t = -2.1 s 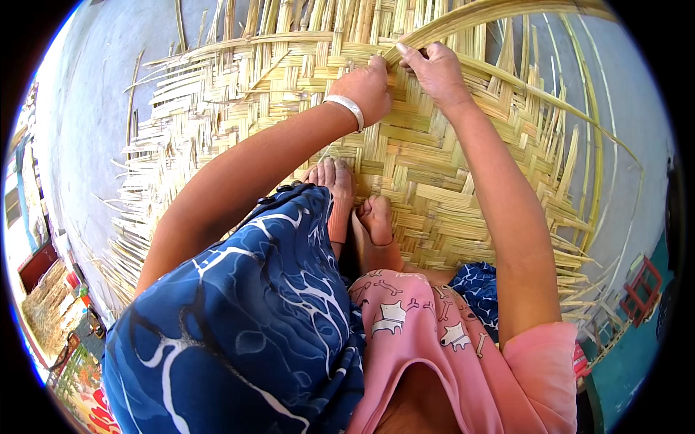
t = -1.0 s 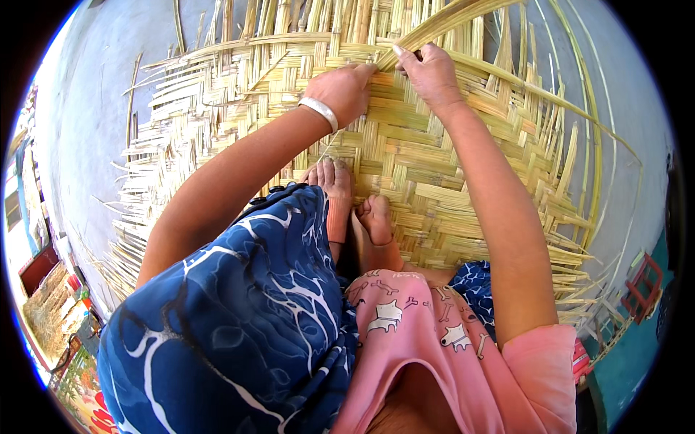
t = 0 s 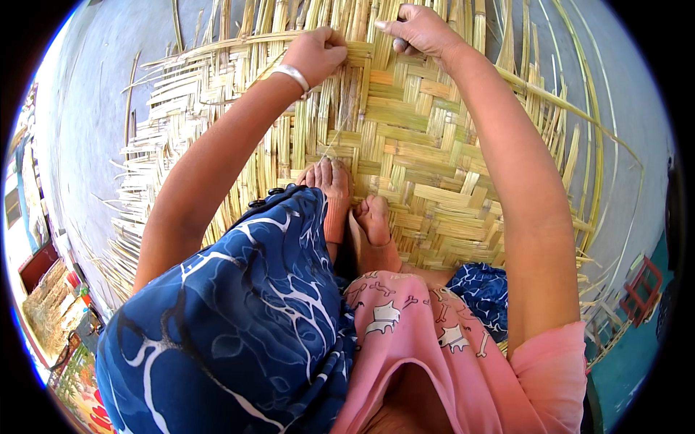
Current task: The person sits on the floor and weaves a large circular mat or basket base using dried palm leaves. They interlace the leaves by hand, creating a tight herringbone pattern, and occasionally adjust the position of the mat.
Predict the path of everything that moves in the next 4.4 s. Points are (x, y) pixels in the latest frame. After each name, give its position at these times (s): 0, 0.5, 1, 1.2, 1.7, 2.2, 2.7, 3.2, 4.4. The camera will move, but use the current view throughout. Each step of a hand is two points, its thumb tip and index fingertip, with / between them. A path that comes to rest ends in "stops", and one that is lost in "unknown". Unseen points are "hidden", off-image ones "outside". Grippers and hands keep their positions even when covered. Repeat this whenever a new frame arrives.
pale dried palm leaf strip: (255, 40) (253, 41) (237, 38) (230, 35) (221, 41) (202, 50) (202, 45) (202, 45) (189, 48)
left hand: (345, 49)/(340, 49) (245, 37)/(251, 43) (223, 35)/(232, 39) (232, 28)/(238, 30) (229, 35)/(236, 35) (267, 9)/(273, 2) (313, 3)/(296, 5) outside (173, 43)/(184, 44)
right hand: (376, 28)/(391, 33) (371, 33)/(389, 40) (378, 28)/(394, 35) (379, 28)/(395, 30) (319, 38)/(318, 20) (316, 28)/(324, 29) (320, 25)/(333, 28) (320, 25)/(327, 24) (241, 38)/(248, 26)

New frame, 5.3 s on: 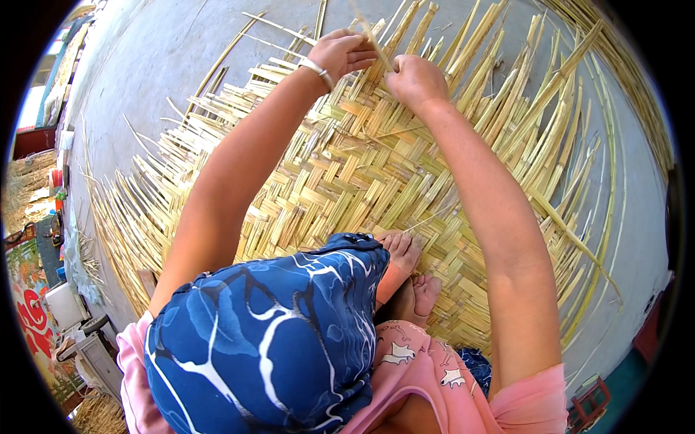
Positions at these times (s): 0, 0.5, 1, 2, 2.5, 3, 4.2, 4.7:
long yellow-green palm leaf strip: (554, 217) (554, 217) (554, 217) (554, 217) (554, 217) (554, 217) (589, 260) (582, 253)
pale dried palm leaf strip: (371, 38) (404, 31) (394, 64) (350, 72) (334, 65) hidden hidden hidden
left hand: (359, 36)/(367, 40) (393, 77)/(383, 70) (394, 67)/(389, 69) (368, 62)/(344, 61) (366, 71)/(345, 66) (375, 89)/(384, 62) (562, 231)/(557, 218) (552, 227)/(551, 218)
right hand: (396, 79)/(394, 77) (401, 74)/(407, 76) (398, 79)/(401, 76) (412, 107)/(404, 91) (403, 121)/(398, 110) (513, 216)/(523, 201) (586, 252)/(582, 243) (574, 235)/(566, 229)

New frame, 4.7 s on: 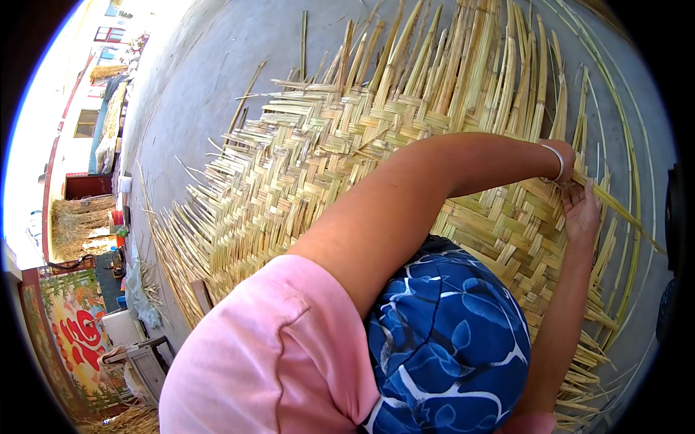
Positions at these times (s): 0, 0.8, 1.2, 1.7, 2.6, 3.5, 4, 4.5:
long yellow-green palm leaf strip: (610, 201) (618, 211) (626, 220) (632, 248) (629, 253) (471, 223) stops
left hand: (564, 178)/(562, 170) (581, 177)/(576, 170) (576, 175)/(571, 169) (581, 177)/(572, 174) (585, 179)/(582, 171) (533, 128)/(523, 123) (519, 118)/(510, 108) (522, 137)/(520, 133)
right hand: (590, 179)/(581, 177) (600, 188)/(593, 184) (597, 187)/(589, 188) (602, 190)/(595, 184) (613, 197)/(605, 183) (556, 124)/(557, 121) (536, 116)/(540, 111) (573, 157)/(571, 151)

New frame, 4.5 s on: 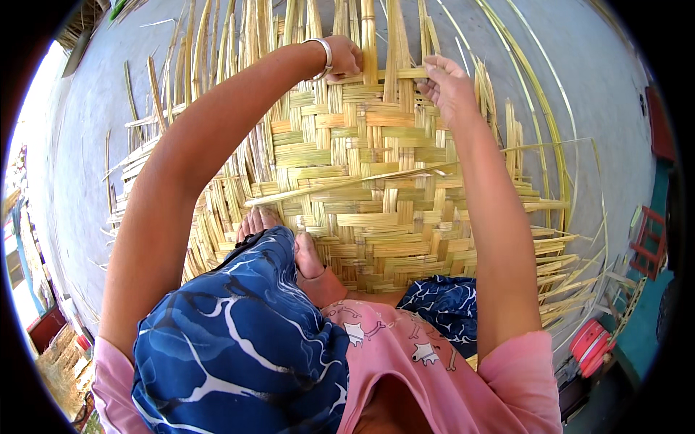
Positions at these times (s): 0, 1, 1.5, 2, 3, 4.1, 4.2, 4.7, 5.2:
left hand: (358, 74)/(356, 71) (415, 87)/(410, 74) (420, 74)/(404, 70) (416, 80)/(407, 76) (280, 131)/(264, 95) (238, 109)/(226, 78) (242, 113)/(233, 84) (225, 104)/(229, 89) (186, 116)/(196, 102)
right hand: (427, 66)/(424, 60) (436, 90)/(428, 75) (439, 32)/(431, 48) (436, 46)/(433, 40) (353, 86)/(347, 50) (302, 98)/(299, 79) (301, 92)/(298, 77) (304, 86)/(298, 80) (236, 102)/(229, 100)

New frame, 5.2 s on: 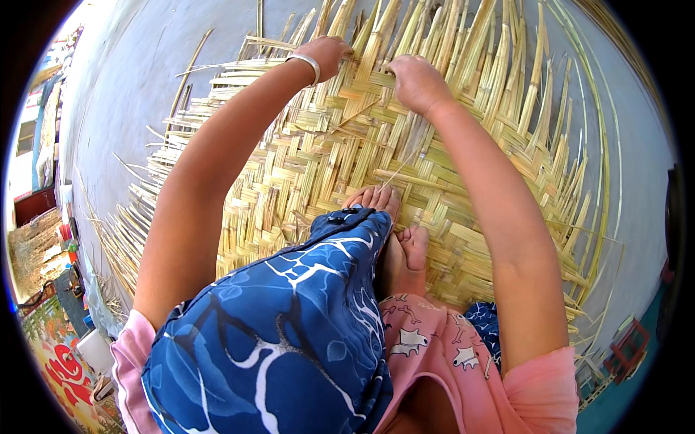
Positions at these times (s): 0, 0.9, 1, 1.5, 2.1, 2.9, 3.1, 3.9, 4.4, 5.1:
long yellow-green palm leaf strip: (440, 188) (440, 188) (440, 188) (440, 188) (440, 188) (473, 183) (512, 208) (527, 176) (471, 153) (462, 143)
left hand: (334, 57)/(347, 50) (298, 46)/(285, 45) (297, 39)/(286, 40) (297, 51)/(291, 48) (302, 58)/(306, 50) (421, 189)/(421, 176) (434, 203)/(433, 195) (447, 237)/(439, 240) (514, 123)/(511, 161) (484, 221)/(471, 208)
right hand: (403, 76)/(393, 70) (404, 82)/(395, 81) (403, 80)/(394, 76) (406, 86)/(390, 70) (402, 149)/(390, 130) (463, 212)/(454, 207) (477, 212)/(466, 204) (506, 217)/(501, 209) (454, 254)/(450, 243) (466, 254)/(467, 249)

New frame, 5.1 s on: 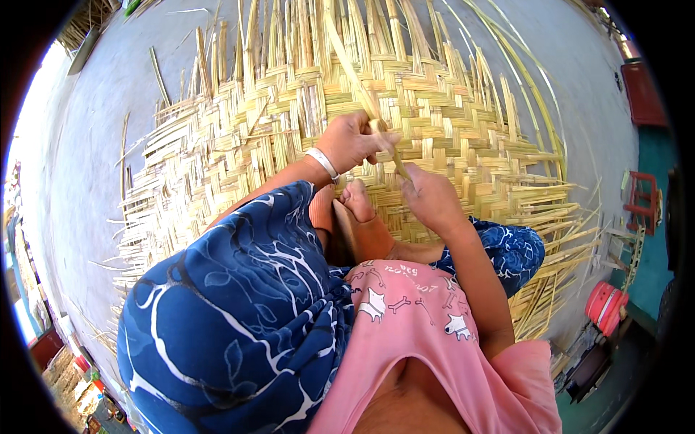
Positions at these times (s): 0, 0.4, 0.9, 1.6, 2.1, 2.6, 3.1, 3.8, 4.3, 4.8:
long yellow-green palm leaf strip: (367, 103) (361, 110) (408, 119) (405, 140) (410, 137) (389, 145) (354, 122) (346, 91) (234, 96) (270, 90)
left hand: (396, 137)/(383, 137) (369, 112)/(364, 139) (407, 195)/(405, 172) (401, 129)/(407, 124) (425, 157)/(419, 159) (409, 179)/(395, 191) (396, 203)/(395, 204) (331, 58)/(349, 61) unknown
right hand: (406, 179)/(406, 177) (406, 181)/(405, 172) (419, 176)/(409, 172) (426, 212)/(412, 211) (427, 205)/(421, 201) (425, 217)/(422, 208) (423, 201)/(426, 199) (406, 207)/(394, 202) (420, 183)/(415, 186) (382, 103)/(379, 102)

